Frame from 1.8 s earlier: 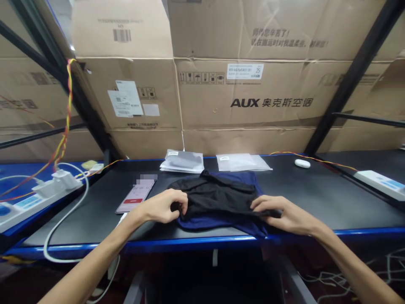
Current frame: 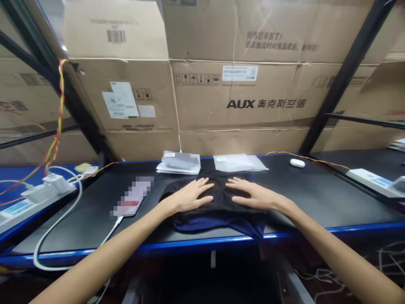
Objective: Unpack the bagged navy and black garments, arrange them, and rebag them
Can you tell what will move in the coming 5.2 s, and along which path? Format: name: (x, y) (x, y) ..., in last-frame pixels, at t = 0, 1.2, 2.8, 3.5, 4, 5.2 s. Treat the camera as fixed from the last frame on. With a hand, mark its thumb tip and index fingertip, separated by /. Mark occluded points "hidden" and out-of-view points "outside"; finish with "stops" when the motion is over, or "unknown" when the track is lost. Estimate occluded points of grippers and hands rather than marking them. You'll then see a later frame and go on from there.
black garment: (182, 161) (188, 151) (214, 177) (211, 176) (214, 176) (220, 184)
frosted plastic bag with label: (180, 161) (186, 151) (214, 178) (212, 176) (214, 176) (219, 172)
left hand: (213, 198)/(214, 185) (177, 160)/(185, 150) (192, 189)/(193, 189) (189, 183)/(190, 186) (186, 177)/(191, 179) (207, 182)/(220, 180)

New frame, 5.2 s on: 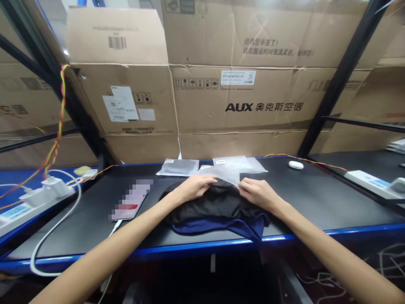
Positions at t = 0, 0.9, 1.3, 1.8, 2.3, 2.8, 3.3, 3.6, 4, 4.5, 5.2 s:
black garment: (220, 187) (223, 203) (225, 202) (228, 199) (225, 192) (230, 187) (243, 190) (238, 190) (221, 189) (226, 194) (212, 194)
frosted plastic bag with label: (218, 175) (229, 167) (233, 164) stops
left hand: (206, 186)/(219, 184) (192, 210)/(216, 205) (192, 206)/(216, 197) (213, 195)/(217, 188) (198, 197)/(222, 190) (219, 187)/(221, 182) (240, 199)/(233, 192) (234, 188)/(232, 189) (208, 187)/(208, 175) (217, 198)/(217, 186) (174, 188)/(174, 181)

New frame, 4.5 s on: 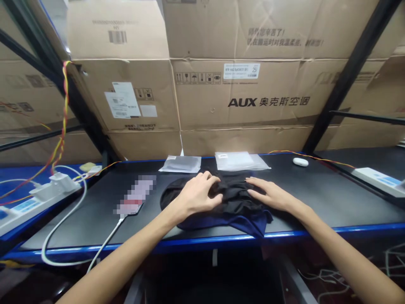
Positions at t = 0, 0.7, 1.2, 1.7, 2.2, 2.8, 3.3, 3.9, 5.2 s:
black garment: (228, 190) (214, 190) (214, 192) (215, 199) (216, 202) (218, 194) (220, 190) (219, 192) (215, 194)
left hand: (219, 194)/(219, 182) (176, 184)/(176, 178) (186, 185)/(191, 180) (178, 191)/(183, 192) (184, 197)/(187, 202) (202, 173)/(205, 174) (202, 169)/(206, 166) (204, 189)/(206, 186) (205, 186)/(206, 183)
right hand: (249, 192)/(244, 182) (249, 192)/(244, 182) (249, 191)/(242, 183) (257, 190)/(255, 191) (258, 195)/(254, 201) (249, 175)/(251, 177) (247, 173)/(249, 171) (253, 203)/(249, 197) (234, 180)/(234, 183)

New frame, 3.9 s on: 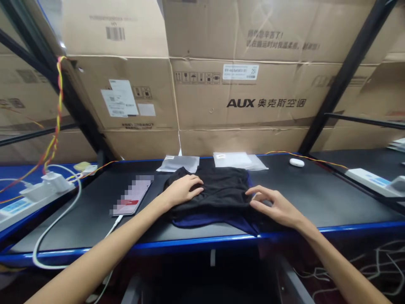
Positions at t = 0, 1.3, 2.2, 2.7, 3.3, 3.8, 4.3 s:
black garment: (218, 192) (214, 194) (210, 196) stops
black garment: (182, 162) (182, 162) (182, 162) (182, 162) (182, 162) (197, 151) (213, 173)
frosted plastic bag with label: (180, 163) (180, 163) (180, 163) (180, 163) (180, 163) (193, 151) (211, 173)
left hand: (203, 189)/(204, 186) (204, 186)/(205, 183) (209, 195)/(210, 180) (201, 180)/(204, 177) (175, 172)/(188, 163) (185, 159)/(194, 148) (195, 183)/(211, 174)
right hand: (251, 203)/(247, 197) (233, 180)/(233, 184) unknown

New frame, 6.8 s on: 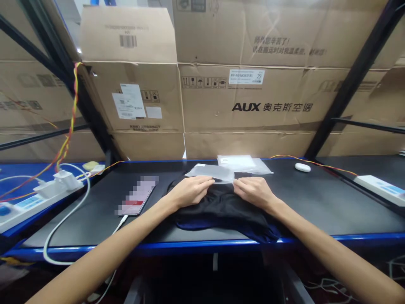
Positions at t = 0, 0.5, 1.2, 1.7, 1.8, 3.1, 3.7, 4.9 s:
black garment: (214, 174) (218, 183) (224, 197) (222, 199) (223, 200) (236, 192) (248, 192) (226, 190)
frosted plastic bag with label: (212, 173) (219, 172) (219, 171) (230, 163) (233, 162) (238, 161) stops
right hand: (236, 183)/(237, 187) (235, 187)/(235, 190) (240, 181)/(239, 181) (246, 172)/(238, 171) (252, 169)/(243, 169) (251, 192)/(242, 186) (257, 182)/(247, 180) (256, 194)/(243, 184)

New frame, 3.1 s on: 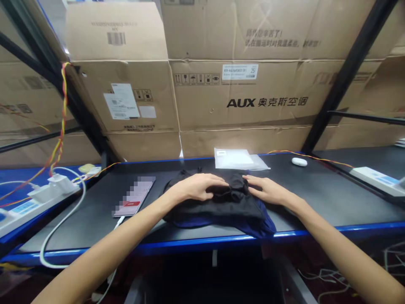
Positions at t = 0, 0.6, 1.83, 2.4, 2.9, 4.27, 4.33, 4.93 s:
black garment: (233, 189) (244, 188) (223, 187) (226, 189) (213, 193) (214, 203) (214, 202) (216, 196)
left hand: (210, 193)/(228, 187) (237, 195)/(235, 189) (197, 194)/(203, 190) (211, 186)/(210, 185) (171, 183)/(174, 182) (176, 206)/(175, 212) (180, 199)/(177, 207) (200, 181)/(203, 179)
right hand: (248, 188)/(239, 182) (253, 178)/(244, 176) (253, 190)/(240, 180) (245, 191)/(238, 181) (247, 192)/(238, 182) (252, 204)/(247, 212) (251, 197)/(246, 204) (248, 177)/(243, 173)

